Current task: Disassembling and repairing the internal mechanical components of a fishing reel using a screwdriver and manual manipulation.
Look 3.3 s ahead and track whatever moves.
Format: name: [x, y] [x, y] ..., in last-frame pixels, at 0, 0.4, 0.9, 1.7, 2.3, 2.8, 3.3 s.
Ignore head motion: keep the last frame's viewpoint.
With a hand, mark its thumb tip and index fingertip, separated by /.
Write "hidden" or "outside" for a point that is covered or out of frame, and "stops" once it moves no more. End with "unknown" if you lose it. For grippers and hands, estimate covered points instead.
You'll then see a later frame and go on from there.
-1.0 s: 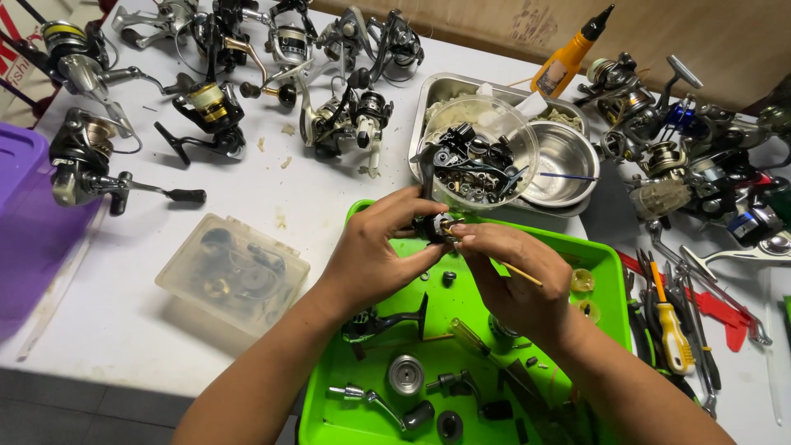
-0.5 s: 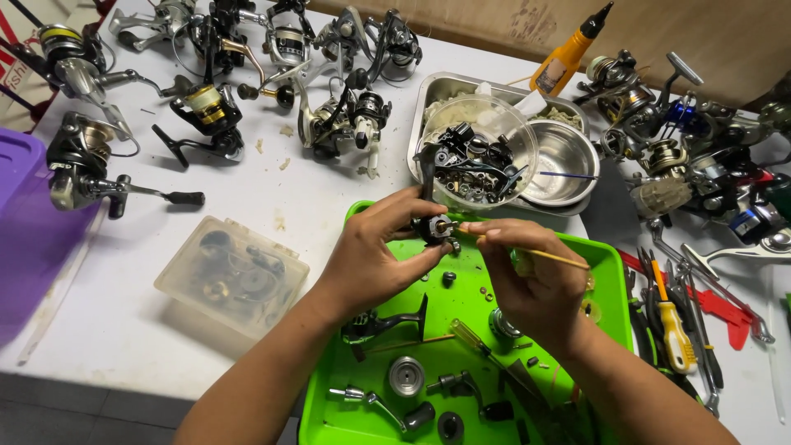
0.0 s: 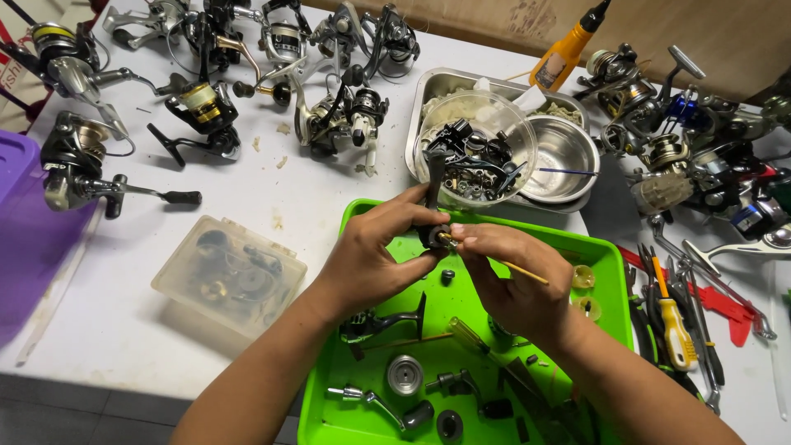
black fishing reel body: [435, 235] [436, 238] [430, 223] [423, 224] [417, 222] [411, 210] [417, 195]
thin wooden-handled brush: [499, 261] [508, 262] [554, 213] [474, 431] stops
left hand: [437, 250]/[445, 218] [443, 255]/[446, 223] [437, 249]/[442, 207] [428, 242]/[431, 206] [423, 240]/[429, 205] [429, 237]/[411, 199] [434, 225]/[415, 183]
right hand: [452, 241]/[458, 243] [459, 245]/[465, 244] [511, 237]/[514, 219] [444, 234]/[450, 217] [433, 214]/[449, 223] [518, 251]/[520, 218] [563, 283]/[567, 253]

